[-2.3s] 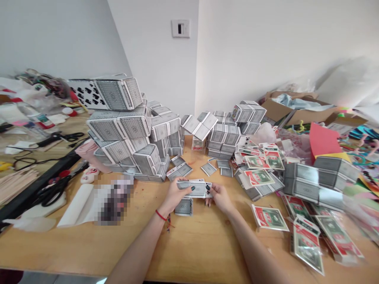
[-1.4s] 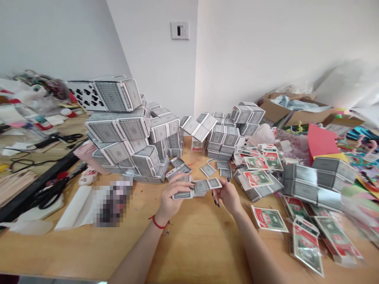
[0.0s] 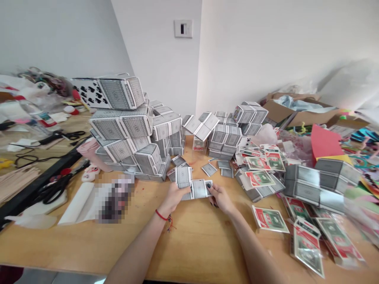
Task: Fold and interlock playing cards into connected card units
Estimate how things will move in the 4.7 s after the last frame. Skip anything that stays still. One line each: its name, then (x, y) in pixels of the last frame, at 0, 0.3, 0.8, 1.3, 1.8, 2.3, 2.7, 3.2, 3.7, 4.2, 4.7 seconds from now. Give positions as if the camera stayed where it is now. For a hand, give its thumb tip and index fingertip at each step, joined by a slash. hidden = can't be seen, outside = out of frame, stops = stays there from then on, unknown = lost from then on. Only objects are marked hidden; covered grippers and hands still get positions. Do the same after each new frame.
interlocked folded playing card unit: (189, 184) (188, 183) (182, 180) (182, 180) (183, 180) (185, 182) (187, 182) stops
left hand: (194, 187)/(193, 178) (193, 187)/(192, 179) (187, 184)/(186, 176) (187, 184)/(185, 176) (187, 184)/(185, 176) (189, 185)/(187, 175) (191, 187)/(190, 180) (188, 184)/(187, 176) (193, 187)/(188, 173) (193, 187)/(189, 176) (194, 188)/(190, 177)
right hand: (207, 186)/(211, 195) (208, 185)/(209, 192) (215, 182)/(215, 187) (216, 183)/(217, 191) (217, 184)/(217, 191) (215, 185)/(215, 191) (209, 186)/(210, 194) (209, 185)/(210, 193) (207, 186)/(207, 194) (206, 187)/(208, 196) (206, 186)/(209, 198)

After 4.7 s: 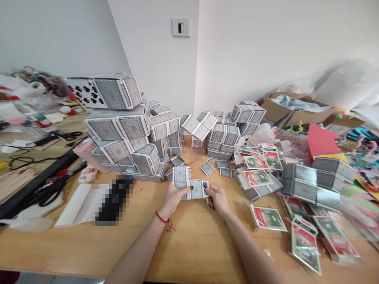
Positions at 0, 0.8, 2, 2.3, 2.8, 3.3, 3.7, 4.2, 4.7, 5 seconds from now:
interlocked folded playing card unit: (187, 183) (186, 181) (185, 199) (185, 200) (186, 200) (187, 199) (186, 196) (188, 197) (189, 198) (191, 201)
left hand: (192, 188)/(188, 177) (192, 187)/(192, 182) (191, 191)/(191, 183) (192, 192)/(192, 184) (193, 192)/(193, 185) (193, 191)/(192, 183) (192, 189)/(190, 180) (193, 190)/(192, 182) (194, 191)/(193, 183) (198, 192)/(196, 183)
right hand: (205, 186)/(207, 198) (211, 181)/(206, 187) (205, 188)/(209, 195) (205, 189)/(208, 195) (204, 190)/(207, 196) (206, 188)/(207, 195) (206, 189)/(205, 193) (204, 191)/(202, 194) (202, 189)/(206, 194) (207, 185)/(207, 194)

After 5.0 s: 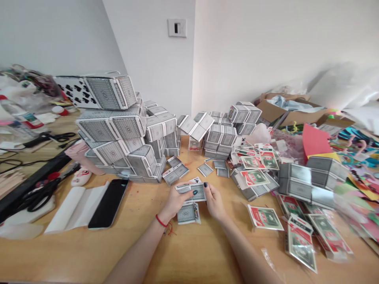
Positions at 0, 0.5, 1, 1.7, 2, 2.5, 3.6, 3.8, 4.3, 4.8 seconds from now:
interlocked folded playing card unit: (189, 203) (192, 205) (186, 181) (185, 183) (183, 183) (181, 182) (181, 182) (180, 180) (179, 181) (183, 182)
clubs playing card with grey back: (198, 192) (201, 194) (200, 182) (203, 182) (210, 175) (210, 175) (206, 182) (205, 182) (203, 183) (202, 185)
left hand: (195, 193)/(193, 184) (196, 195)/(196, 188) (181, 184)/(178, 172) (181, 181)/(179, 173) (178, 180)/(176, 171) (176, 178)/(174, 170) (178, 180)/(174, 170) (181, 184)/(174, 170) (182, 185)/(173, 171) (185, 187)/(178, 171)
right hand: (205, 186)/(205, 195) (207, 186)/(212, 199) (206, 184)/(205, 185) (207, 182)/(208, 191) (217, 178)/(217, 181) (218, 177)/(216, 180) (214, 181)/(212, 184) (213, 181)/(211, 183) (211, 183)/(209, 186) (206, 186)/(205, 189)

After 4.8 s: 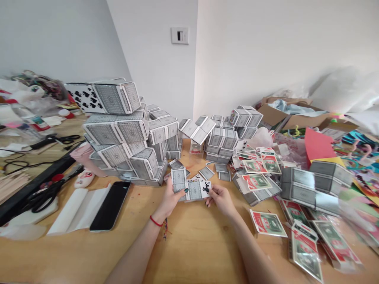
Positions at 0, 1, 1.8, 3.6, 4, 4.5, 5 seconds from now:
interlocked folded playing card unit: (184, 185) (186, 187) (187, 187) (190, 189) (191, 189) (178, 178) (178, 178)
clubs playing card: (197, 177) (197, 177) (197, 177) (197, 177) (197, 177) (195, 185) (196, 188)
left hand: (187, 190)/(179, 174) (191, 192)/(181, 176) (191, 193)/(182, 176) (195, 195)/(186, 182) (188, 189)/(188, 183) (179, 183)/(175, 176) (179, 184)/(175, 175)
right hand: (207, 190)/(207, 193) (205, 191)/(207, 198) (204, 195)/(205, 203) (206, 192)/(204, 207) (217, 183)/(210, 197) (198, 187)/(202, 176) (204, 186)/(204, 186)

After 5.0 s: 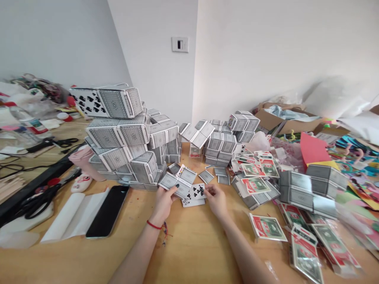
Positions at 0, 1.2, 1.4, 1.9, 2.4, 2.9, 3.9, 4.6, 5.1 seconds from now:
interlocked folded playing card unit: (178, 181) (178, 181) (178, 182) (173, 186) (175, 187) (176, 189) (178, 189) stops
clubs playing card: (196, 192) (203, 186) (202, 187) (199, 191) (201, 193) stops
right hand: (204, 190)/(204, 189) (208, 190)/(208, 191) (207, 192)/(206, 193) (203, 196)/(203, 197) (204, 196)/(205, 199) (205, 195)/(207, 202) (207, 191)/(207, 200) (207, 192)/(204, 199) (207, 192)/(204, 198)

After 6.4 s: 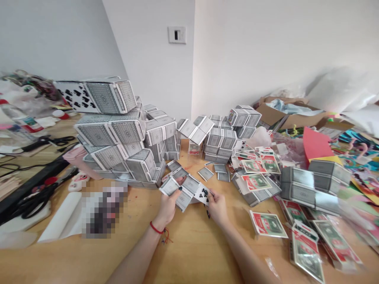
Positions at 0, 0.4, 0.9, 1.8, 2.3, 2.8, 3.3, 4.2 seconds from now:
interlocked folded playing card unit: (181, 190) (182, 192) (183, 192) (185, 194) (184, 194) (185, 195) (187, 196) (188, 196)
left hand: (182, 189)/(180, 179) (183, 191)/(181, 178) (184, 192)/(182, 179) (187, 193)/(187, 183) (185, 192)/(185, 182) (186, 193)/(186, 185) (188, 194)/(189, 186) (190, 193)/(190, 184)

